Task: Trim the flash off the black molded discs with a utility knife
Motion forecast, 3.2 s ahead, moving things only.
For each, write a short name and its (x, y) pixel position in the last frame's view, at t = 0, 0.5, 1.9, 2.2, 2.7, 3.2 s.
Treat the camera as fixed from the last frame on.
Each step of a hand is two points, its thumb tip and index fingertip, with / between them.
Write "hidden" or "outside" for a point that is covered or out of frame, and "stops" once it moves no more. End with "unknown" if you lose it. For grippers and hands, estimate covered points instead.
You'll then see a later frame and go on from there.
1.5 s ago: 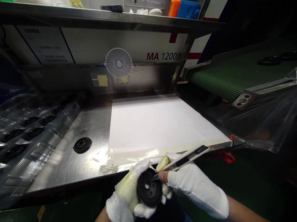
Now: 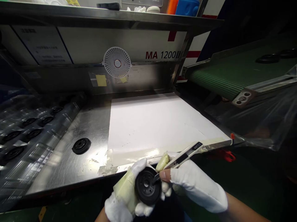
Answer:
utility knife: (179, 160) (180, 160) (188, 161) (187, 169) (184, 173) (186, 177)
black molded disc: (148, 185) (148, 176) (150, 188) (148, 175) stops
left hand: (141, 158)/(167, 185) (154, 175)/(155, 163) (156, 182)/(158, 174) (152, 177)/(154, 167) (151, 175)/(154, 167) (149, 175)/(153, 167)
right hand: (160, 171)/(164, 186) (165, 161)/(171, 180) (167, 173)/(170, 175) (172, 176)/(172, 179) (163, 168)/(165, 175) (164, 171)/(167, 178)

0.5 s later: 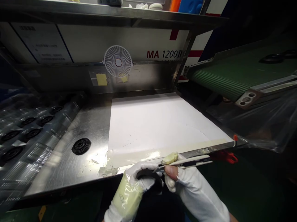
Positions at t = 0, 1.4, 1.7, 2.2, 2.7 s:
utility knife: (183, 163) (191, 164) (190, 172) (188, 177) (189, 181)
black molded disc: (150, 179) (152, 191) (149, 177) (149, 179) (149, 180)
left hand: (156, 178)/(156, 165) (158, 185)/(159, 177) (154, 180)/(156, 169) (152, 178)/(155, 169) (151, 178)/(155, 170)
right hand: (167, 164)/(174, 183) (170, 176)/(173, 178) (175, 179)/(175, 182) (165, 171)/(168, 178) (166, 174)/(169, 182)

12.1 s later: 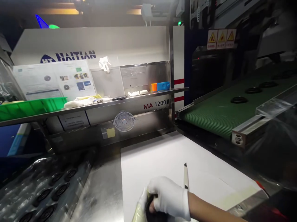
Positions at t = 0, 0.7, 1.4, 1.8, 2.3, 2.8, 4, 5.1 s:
utility knife: (186, 178) (173, 174) (151, 210) (147, 214) (149, 210) outside outside (149, 221)
black molded disc: (154, 208) (126, 200) (129, 203) (128, 204) (128, 202) (126, 201) (126, 205) (129, 208)
left hand: (145, 194)/(145, 183) (124, 184)/(124, 184) (126, 184)/(126, 186) (124, 187)/(124, 189) (123, 189)/(124, 181) (120, 188)/(120, 183) (121, 187)/(121, 186) (123, 188)/(124, 187)
right hand: (152, 207)/(149, 203) (176, 177)/(172, 180) (142, 199)/(145, 209) (140, 206)/(142, 214) (140, 203)/(142, 212) (136, 211)/(138, 220) (136, 218)/outside (142, 213)/(142, 221)

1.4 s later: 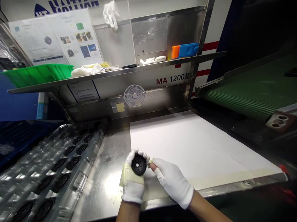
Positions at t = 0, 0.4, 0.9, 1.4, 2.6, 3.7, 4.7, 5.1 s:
utility knife: (160, 173) (156, 175) (157, 172) (151, 180) (151, 184) (157, 180) (156, 181) (153, 185)
left hand: (136, 151)/(137, 152) (134, 152)/(134, 154) (133, 154)/(134, 148) (131, 153)/(130, 149) (132, 152)/(131, 152) (133, 153)/(134, 153) (133, 158)/(134, 150) (131, 155)/(131, 151)
right hand: (151, 164)/(153, 171) (148, 168)/(150, 174) (149, 166)/(150, 172) (145, 171)/(146, 177) (145, 176)/(145, 182) (150, 173)/(149, 178) (149, 174)/(147, 178) (146, 176)/(146, 182)

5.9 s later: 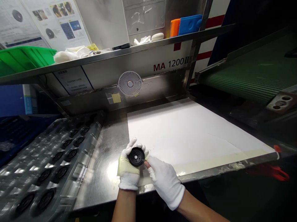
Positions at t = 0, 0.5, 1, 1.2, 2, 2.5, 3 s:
utility knife: (154, 169) (151, 173) (170, 162) (182, 159) (186, 166) (185, 166) (185, 171)
black molded disc: (136, 157) (136, 155) (137, 154) (139, 154) (141, 163) (141, 164) (144, 163)
left hand: (133, 147)/(134, 140) (131, 147)/(133, 139) (134, 143)/(135, 138) (136, 144)/(136, 139) (134, 153)/(140, 142) (132, 150)/(140, 144) (135, 153)/(142, 144)
right hand: (148, 162)/(146, 166) (146, 165)/(144, 171) (167, 153)/(166, 164) (183, 147)/(171, 156) (177, 161)/(171, 157) (177, 160)/(173, 156) (183, 165)/(179, 156)

